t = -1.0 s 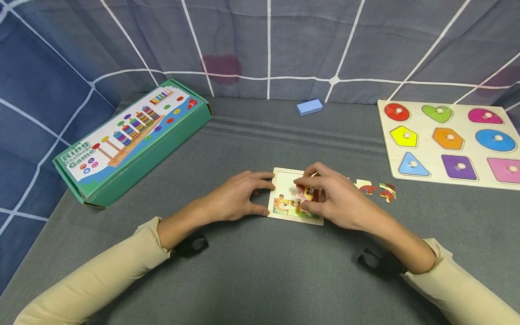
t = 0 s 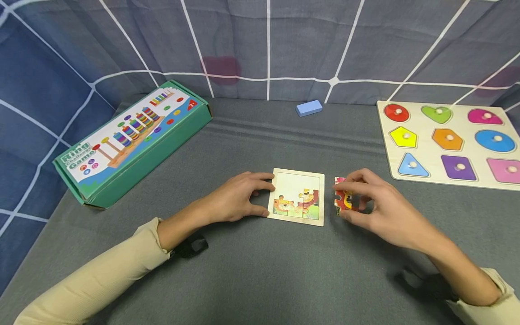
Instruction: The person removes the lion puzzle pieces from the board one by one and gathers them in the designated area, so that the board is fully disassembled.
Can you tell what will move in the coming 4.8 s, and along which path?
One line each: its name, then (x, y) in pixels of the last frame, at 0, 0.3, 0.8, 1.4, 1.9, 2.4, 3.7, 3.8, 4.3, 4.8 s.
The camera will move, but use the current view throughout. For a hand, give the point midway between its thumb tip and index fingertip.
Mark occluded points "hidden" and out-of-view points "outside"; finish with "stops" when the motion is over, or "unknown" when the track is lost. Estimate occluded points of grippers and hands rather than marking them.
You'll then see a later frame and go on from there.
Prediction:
lion face puzzle piece: (344, 200) (357, 205) (367, 211) stops
right hand: (337, 205) (350, 210) (359, 214) (359, 215) (359, 214) (348, 209) (302, 202) stops

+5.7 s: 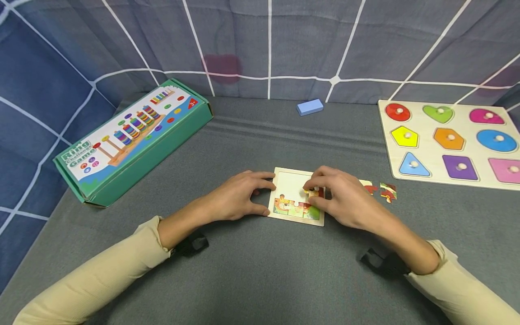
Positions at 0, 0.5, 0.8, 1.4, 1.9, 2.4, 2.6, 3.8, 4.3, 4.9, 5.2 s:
red and yellow mane puzzle piece: (314, 192) (324, 193) (330, 194) (347, 201) (370, 208) (387, 210) (390, 213) stops
right hand: (305, 197) (316, 197) (321, 197) (340, 204) (361, 213) (382, 214) (385, 217) (387, 218) (386, 215) (332, 210) (301, 210)

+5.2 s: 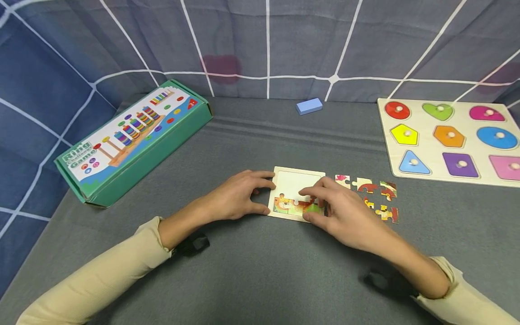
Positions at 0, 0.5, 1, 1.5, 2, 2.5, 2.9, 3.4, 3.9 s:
orange and green corner puzzle piece: (282, 203) (282, 203) (282, 203) (282, 202) (282, 203) (286, 204) (297, 208) (314, 208) (328, 215)
right hand: (300, 208) (279, 209) (281, 207) (280, 207) (280, 205) (285, 207) (298, 212) (314, 212) (328, 217)

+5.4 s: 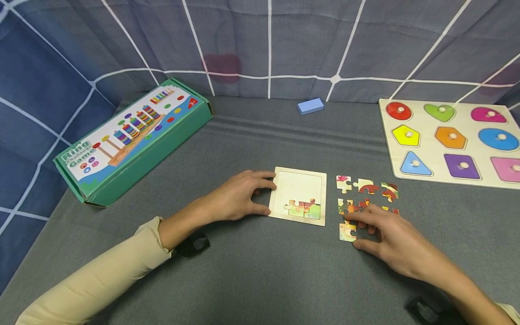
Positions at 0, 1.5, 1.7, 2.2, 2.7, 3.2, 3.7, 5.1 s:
lion body and grass puzzle piece: (297, 209) (297, 209) (297, 209) (297, 209) (297, 209) (296, 212) (298, 208) (335, 217)
right hand: (348, 233) (297, 218) (296, 219) (294, 214) (292, 214) (291, 216) (295, 212) (329, 219)

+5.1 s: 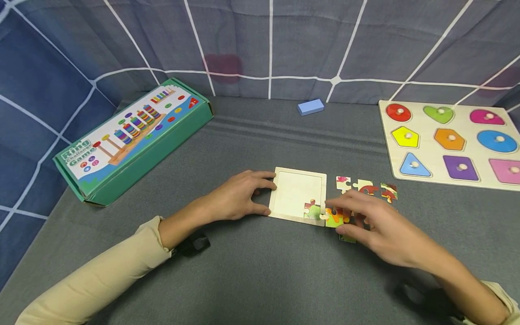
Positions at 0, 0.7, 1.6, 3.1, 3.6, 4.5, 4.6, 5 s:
lion body and grass puzzle piece: (335, 218) (361, 229) (372, 237) (372, 237) hidden hidden hidden hidden
right hand: (329, 220) (356, 234) (369, 240) (368, 241) (352, 230) (307, 213) stops

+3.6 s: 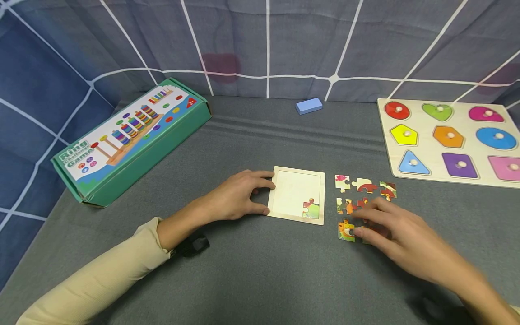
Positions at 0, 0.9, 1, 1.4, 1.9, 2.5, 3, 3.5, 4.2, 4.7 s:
green corner puzzle piece: (311, 209) (311, 209) (311, 209) (312, 209) (310, 212) (310, 212) (313, 209) (321, 207) (335, 210) (351, 218)
right hand: (351, 229) (306, 212) (306, 214) (306, 213) (305, 217) (304, 216) (308, 214) (314, 210) (328, 213) (342, 223)

